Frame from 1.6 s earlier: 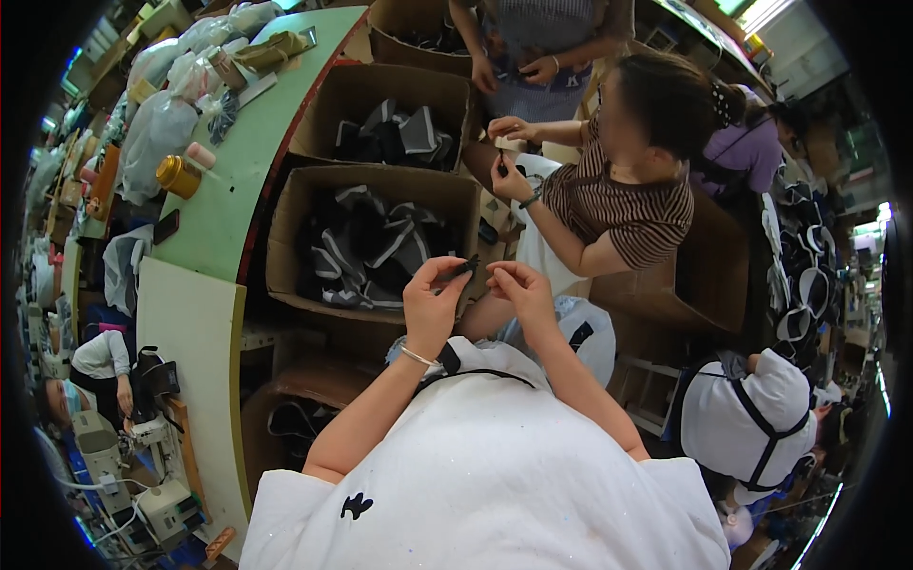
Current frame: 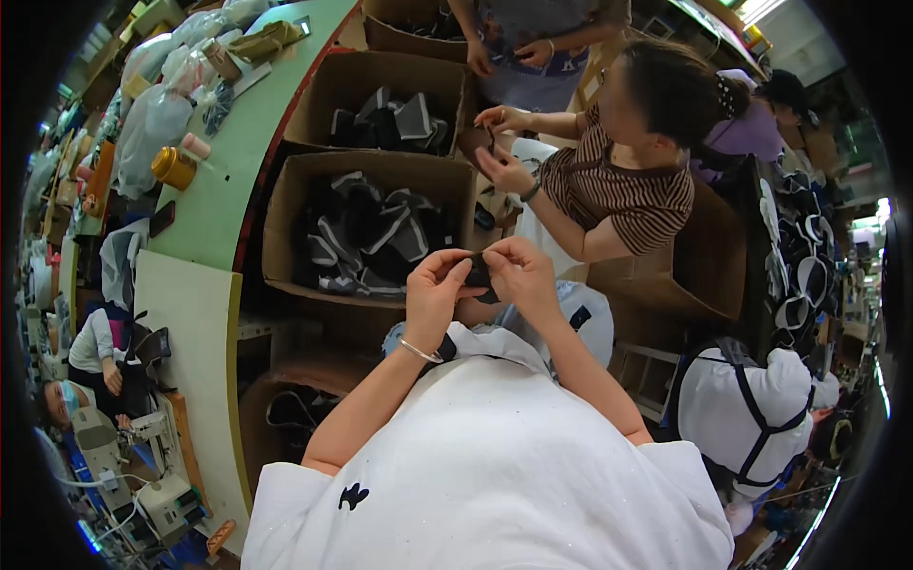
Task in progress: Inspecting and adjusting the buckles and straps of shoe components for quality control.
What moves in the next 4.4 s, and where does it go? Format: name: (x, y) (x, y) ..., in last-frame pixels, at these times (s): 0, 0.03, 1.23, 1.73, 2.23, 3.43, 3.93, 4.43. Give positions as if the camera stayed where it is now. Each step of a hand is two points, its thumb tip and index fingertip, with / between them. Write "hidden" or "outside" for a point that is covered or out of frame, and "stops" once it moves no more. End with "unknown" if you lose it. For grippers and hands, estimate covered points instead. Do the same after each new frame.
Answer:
left hand: (465, 263)/(472, 255) (465, 264)/(472, 257) (469, 277)/(471, 273) (482, 293)/(483, 277) (485, 292)/(489, 280) (483, 280)/(485, 266) (487, 277)/(486, 263) (494, 271)/(495, 264)
right hand: (487, 257)/(488, 259) (489, 257)/(491, 257) (487, 278)/(487, 275) (498, 284)/(503, 283) (506, 281)/(508, 288) (504, 264)/(502, 277) (500, 264)/(503, 271) (509, 269)/(511, 273)

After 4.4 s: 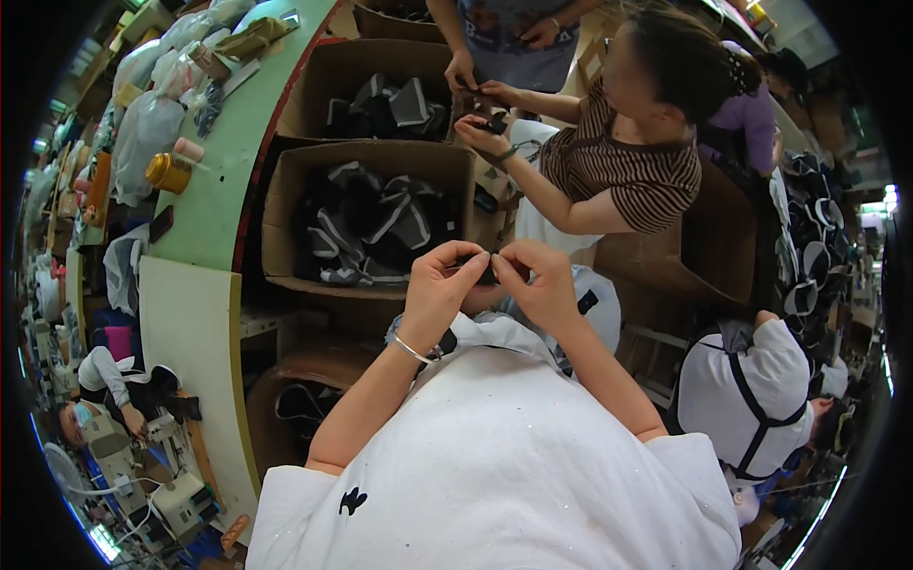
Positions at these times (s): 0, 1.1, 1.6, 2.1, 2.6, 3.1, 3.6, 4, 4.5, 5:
black zipper strap: (486, 271) (487, 277) (483, 278) (492, 291) (493, 267) (489, 266) (495, 284) (500, 285) (500, 276) (500, 269)
left hand: (486, 263)/(487, 256) (470, 261)/(479, 258) (465, 262)/(466, 258) (473, 269)/(473, 268) (473, 269)/(469, 276) (466, 270)/(460, 267) (469, 276)/(470, 264) (460, 271)/(461, 255) (472, 282)/(470, 272) (449, 261)/(454, 256)
right hand: (501, 261)/(505, 265) (492, 257)/(494, 255) (489, 258)/(487, 258) (495, 255)/(494, 257) (487, 280)/(493, 271) (486, 277)/(493, 274) (485, 273)/(485, 274) (488, 280)/(493, 281) stops

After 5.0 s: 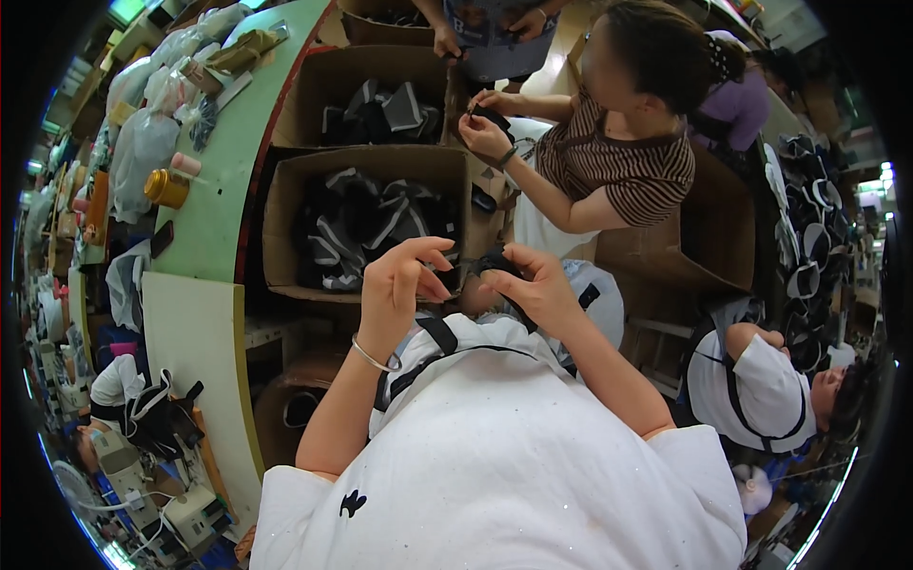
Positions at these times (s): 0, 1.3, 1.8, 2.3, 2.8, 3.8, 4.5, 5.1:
black zipper strap: (498, 268) (497, 270) (491, 285) (492, 281) (495, 274) (494, 284) (437, 283) (435, 285)
black zipper strap: hidden hidden hidden hidden hidden hidden (479, 235) (463, 255)
left hand: (446, 262)/(451, 257) (462, 271)/(467, 278) (466, 274)/(467, 270) (463, 258)/(473, 275) (467, 267)/(468, 279) (470, 269)/(473, 268) (414, 267)/(420, 272) (403, 265)/(408, 262)
right hand: (483, 278)/(489, 279) (488, 273)/(491, 264) (488, 274)/(487, 272) (487, 273)/(488, 266) (488, 274)/(490, 261) (489, 271)/(489, 269) (483, 252)/(488, 231) (473, 235)/(472, 208)

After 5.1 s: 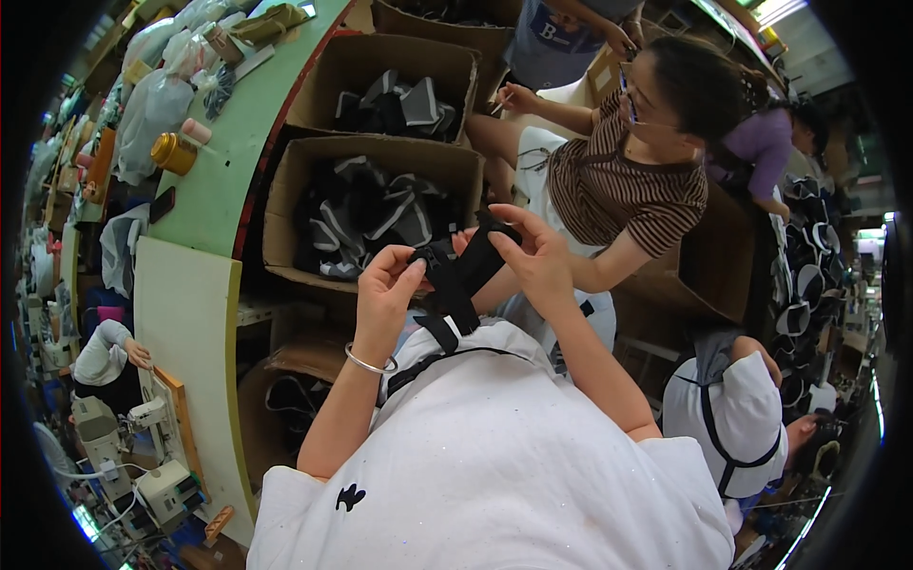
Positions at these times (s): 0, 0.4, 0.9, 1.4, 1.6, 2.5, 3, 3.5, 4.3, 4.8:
black zipper strap: (449, 285) (469, 300) (486, 315) (522, 363) (516, 392) outside outside outside outside outside
black zipper strap: (479, 258) (501, 278) (545, 308) (582, 369) (573, 394) (423, 561) outside outside outside outside
left hand: (420, 261)/(424, 259) (442, 272)/(438, 262) (475, 284)/(469, 268) (504, 334)/(504, 331) (492, 368)/(494, 365) outside outside outside outside outside
right hand: (492, 239)/(494, 212) (505, 262)/(511, 223) (532, 277)/(528, 247) (526, 322)/(524, 321) (513, 353)/(512, 354) (423, 565)/(419, 564) outside outside outside outside

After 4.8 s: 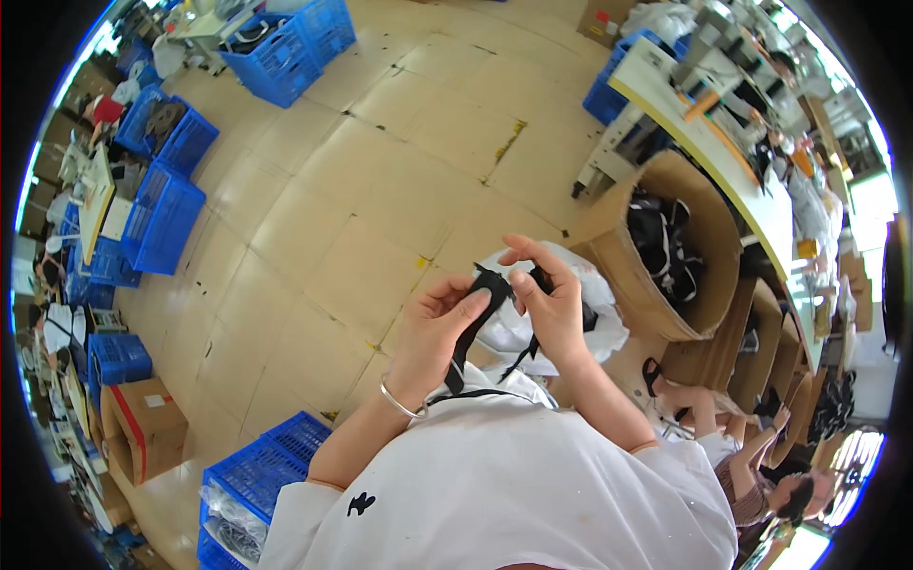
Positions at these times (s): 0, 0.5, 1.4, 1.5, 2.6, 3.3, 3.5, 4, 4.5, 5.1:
black zipper strap: (478, 313) (339, 215) outside outside outside outside outside outside outside outside
black zipper strap: (542, 282) (389, 183) outside outside outside hidden hidden hidden outside outside
left hand: (481, 293)/(485, 287) (332, 178)/(335, 184) outside outside outside outside outside outside outside outside
right hand: (509, 275)/(508, 250) (362, 182)/(365, 182) outside outside outside outside outside outside outside outside

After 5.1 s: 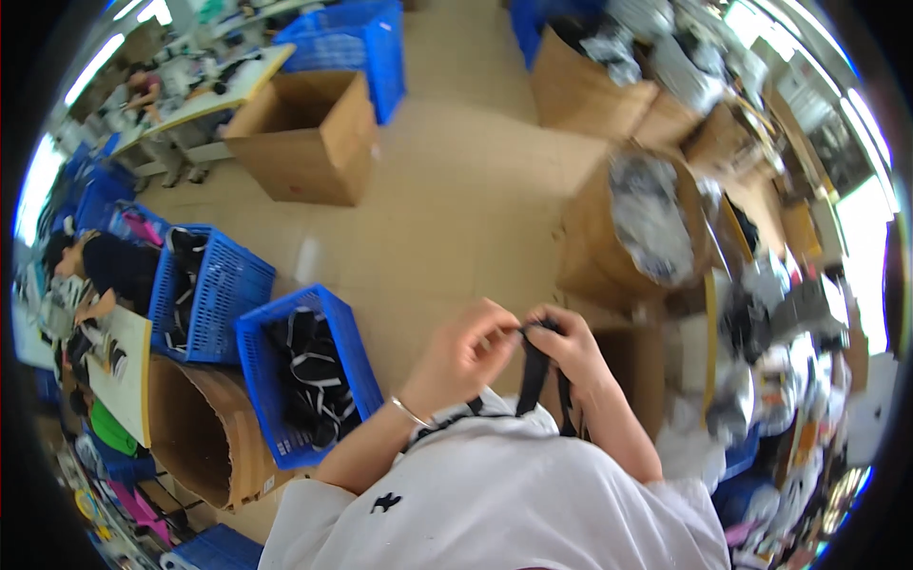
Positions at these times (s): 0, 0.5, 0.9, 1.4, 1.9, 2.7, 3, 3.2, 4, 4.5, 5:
black zipper strap: (534, 366) (532, 155) (509, 30) outside outside outside outside outside outside outside outside
black zipper strap: (565, 399) (549, 136) (526, 34) outside outside outside outside outside outside outside hidden
left hand: (511, 337)/(515, 331) (498, 135)/(505, 122) (472, 25)/(478, 16) outside outside outside outside outside outside outside (279, 3)/(282, 3)
right hand: (529, 334)/(525, 333) (519, 129)/(515, 143) (492, 18)/(490, 26) outside outside outside outside outside outside outside outside

